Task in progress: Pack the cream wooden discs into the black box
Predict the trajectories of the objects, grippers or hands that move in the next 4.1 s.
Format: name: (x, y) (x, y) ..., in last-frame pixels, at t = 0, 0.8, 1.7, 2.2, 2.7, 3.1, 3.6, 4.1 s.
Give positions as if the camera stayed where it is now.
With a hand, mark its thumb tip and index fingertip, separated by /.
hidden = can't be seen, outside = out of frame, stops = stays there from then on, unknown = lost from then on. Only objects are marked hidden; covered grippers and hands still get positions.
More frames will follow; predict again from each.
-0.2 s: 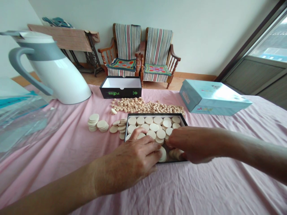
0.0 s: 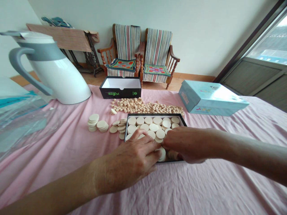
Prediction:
left hand: (158, 163)/(164, 158) (156, 165)/(165, 157) (158, 163)/(166, 156) (157, 163)/(162, 160) (158, 166)/(164, 158) (159, 172)/(166, 157) (158, 166)/(163, 162) (153, 169)/(160, 159)
right hand: (181, 152)/(174, 154) (183, 153)/(178, 156) (190, 155)/(189, 163) (193, 155)/(192, 165) (191, 151)/(184, 158) (187, 148)/(185, 152) (182, 148)/(182, 154) unknown

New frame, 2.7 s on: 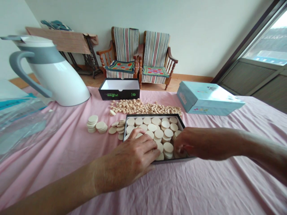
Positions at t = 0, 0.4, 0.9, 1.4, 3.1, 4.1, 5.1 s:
small stack of cream wooden discs: hidden hidden hidden hidden (181, 149) (171, 154) (170, 153)
left hand: (156, 165)/(161, 157) (157, 170)/(163, 156) (156, 165)/(161, 161) (151, 167)/(158, 158) (120, 167)/(127, 162) (160, 183)/(158, 159) (158, 186)/(161, 163)
right hand: (188, 150)/(181, 157) (184, 147)/(183, 151) (179, 148)/(180, 153) unknown

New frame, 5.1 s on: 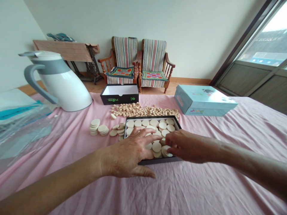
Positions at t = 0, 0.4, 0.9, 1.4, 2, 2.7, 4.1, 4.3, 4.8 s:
left hand: (155, 181)/(158, 161) (156, 180)/(159, 159) (160, 180)/(157, 161) (156, 179)/(159, 160) (163, 181)/(166, 157) (139, 165)/(146, 157) (108, 165)/(115, 160) (108, 166)/(116, 161) (109, 165)/(116, 162)
right hand: (170, 150)/(168, 149) (170, 147)/(168, 148) (168, 144)/(166, 146) (175, 147)/(164, 144) (179, 150)/(185, 159) unknown

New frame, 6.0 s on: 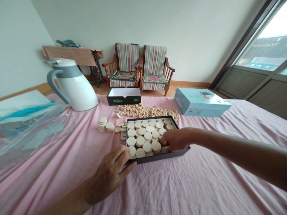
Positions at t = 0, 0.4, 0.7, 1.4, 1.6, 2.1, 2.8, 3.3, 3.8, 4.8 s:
bunch of cream wooden discs: hidden (165, 144) (169, 141) (146, 185) (159, 151) (188, 136) (189, 138) (189, 139) (190, 143) (183, 138)
left hand: (132, 162)/(131, 163) (132, 161)/(131, 161) (131, 162)/(131, 162) (123, 160)/(128, 152) (126, 162)/(130, 156) (128, 161)/(132, 158) (127, 160)/(131, 159) (127, 160)/(132, 158) (127, 160)/(132, 158) (121, 167)/(124, 163)
right hand: (169, 152)/(169, 152) (172, 152)/(168, 151) (174, 152)/(171, 151) (164, 192)/(151, 193) (164, 149)/(161, 154) (179, 133)/(180, 134) (166, 152)/(177, 161) (188, 129)/(185, 131) (190, 147)/(186, 144) (181, 140)/(182, 137)

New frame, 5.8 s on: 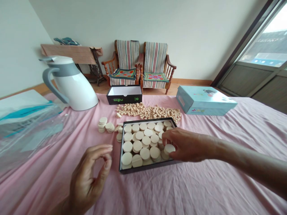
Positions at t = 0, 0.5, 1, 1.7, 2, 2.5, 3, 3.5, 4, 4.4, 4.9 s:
left hand: (106, 161)/(109, 151) (106, 162)/(111, 153) (106, 162)/(111, 155) (110, 163)/(115, 159) (112, 165)/(115, 164) (113, 164)/(117, 163) (113, 164)/(116, 163) stops
right hand: (176, 154)/(166, 148) (176, 153)/(165, 147) (176, 144)/(176, 149) (179, 148)/(178, 152) (182, 148)/(180, 154) (193, 151)/(188, 163) (188, 153)/(183, 165) (188, 152)/(181, 159) (174, 150)/(170, 156) (172, 153)/(167, 150) (172, 148)/(169, 150)

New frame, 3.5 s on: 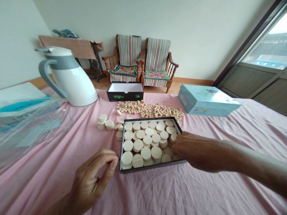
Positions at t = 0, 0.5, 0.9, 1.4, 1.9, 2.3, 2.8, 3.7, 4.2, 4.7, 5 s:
right hand: (191, 154)/(183, 160) (176, 151)/(172, 156) (174, 153)/(168, 150) (174, 148)/(171, 150) (176, 144)/(177, 147) (180, 152)/(178, 156) (182, 150)/(178, 153) (175, 147)/(169, 148) (187, 156)/(185, 164) unknown

